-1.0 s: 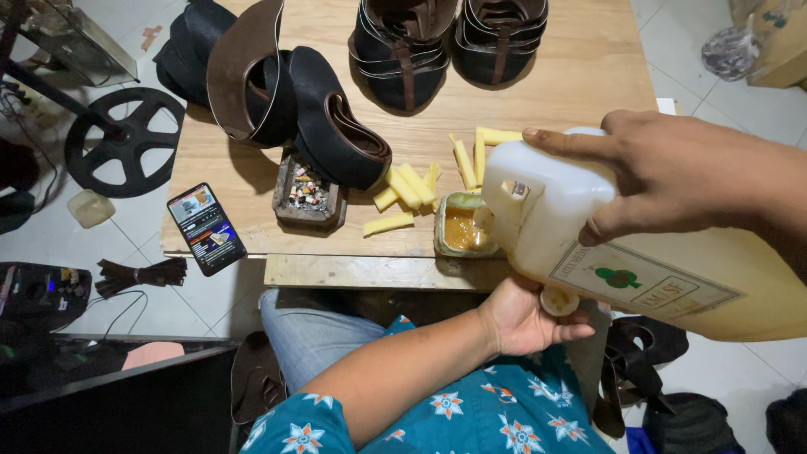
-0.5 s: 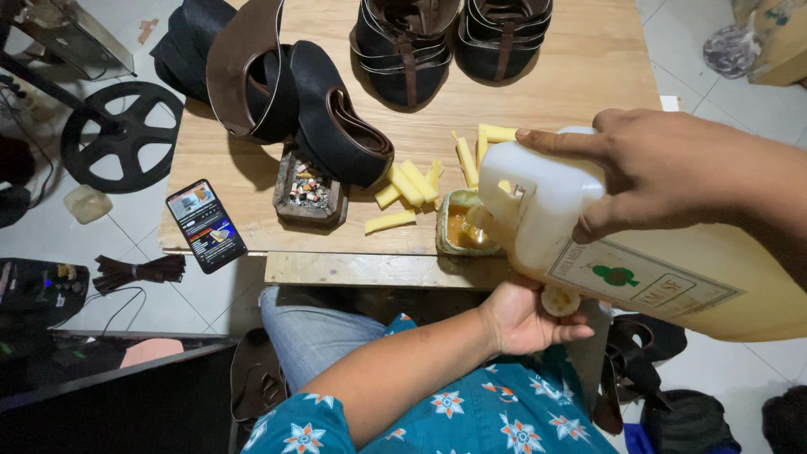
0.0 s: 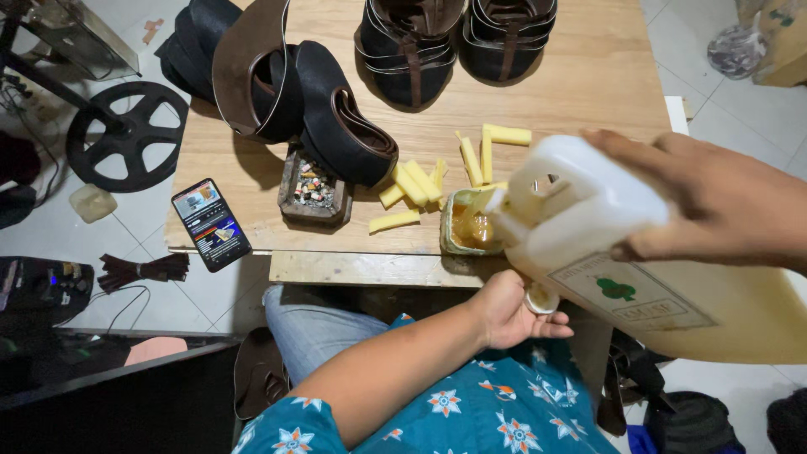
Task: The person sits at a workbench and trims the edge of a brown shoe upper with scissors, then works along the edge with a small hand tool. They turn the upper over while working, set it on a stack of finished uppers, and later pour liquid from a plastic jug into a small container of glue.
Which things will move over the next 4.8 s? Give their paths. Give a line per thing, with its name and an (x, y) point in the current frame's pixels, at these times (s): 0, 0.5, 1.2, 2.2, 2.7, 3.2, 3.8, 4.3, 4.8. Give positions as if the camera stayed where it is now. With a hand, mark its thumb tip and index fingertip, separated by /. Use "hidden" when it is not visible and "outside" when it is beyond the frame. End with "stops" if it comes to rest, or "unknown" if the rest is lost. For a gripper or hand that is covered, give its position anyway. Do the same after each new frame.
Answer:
large plastic jug of glue: (637, 259) (610, 280) (601, 294) (631, 338) (698, 411) outside outside hidden hidden
white jug cap: (541, 299) (504, 300) (480, 217) (598, 264) (720, 366) (753, 418) (597, 432) hidden hidden
left hand: (539, 266)/(570, 282) (509, 274)/(523, 292) (473, 198)/(487, 201) (581, 287)/(597, 273) (648, 412)/(726, 408) (436, 273)/(455, 249) (340, 240)/(348, 232) (359, 269)/(364, 261) (360, 263)/(358, 258)
right hand: (621, 258)/(603, 141) (654, 316)/(680, 189) (641, 334)/(666, 220) (661, 342)/(681, 301) (711, 435)/(738, 398) outside outside (541, 451)/outside (619, 325)/(623, 324)

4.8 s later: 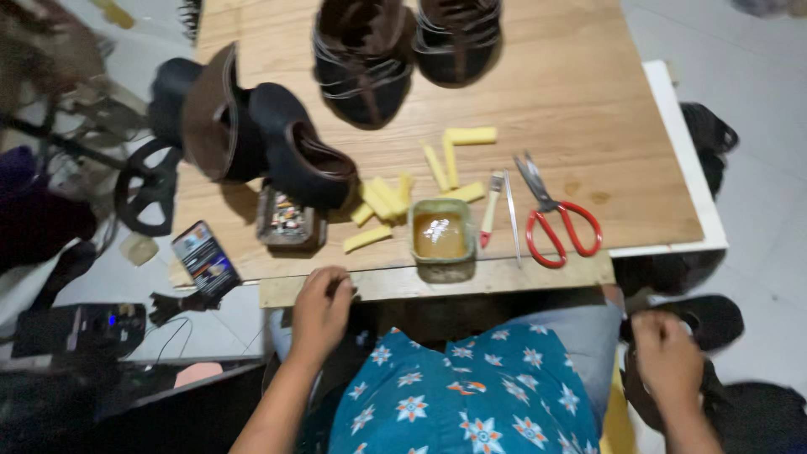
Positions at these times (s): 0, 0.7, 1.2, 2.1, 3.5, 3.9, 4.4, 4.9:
black shoe upper with brown lining: (219, 116) (219, 116) (219, 116) (198, 121) (407, 181) (412, 210) (475, 259) (406, 322)
black shoe upper with brown lining: (300, 149) (304, 130) (357, 168) (338, 133) stops
left hand: (345, 282)/(344, 277) (363, 284)/(353, 258) (340, 245)/(351, 224) (219, 174)/(221, 177) (392, 300)/(350, 253) (389, 305)/(344, 266) (402, 324)/(374, 289) (388, 299)/(372, 267)
right hand: (629, 315)/(636, 314) (347, 203)/(352, 180) (413, 185)/(416, 184) (377, 269)/(372, 235) (410, 303)/(400, 272) (410, 304)/(398, 268) (418, 289)/(408, 271) (431, 322)/(408, 283)

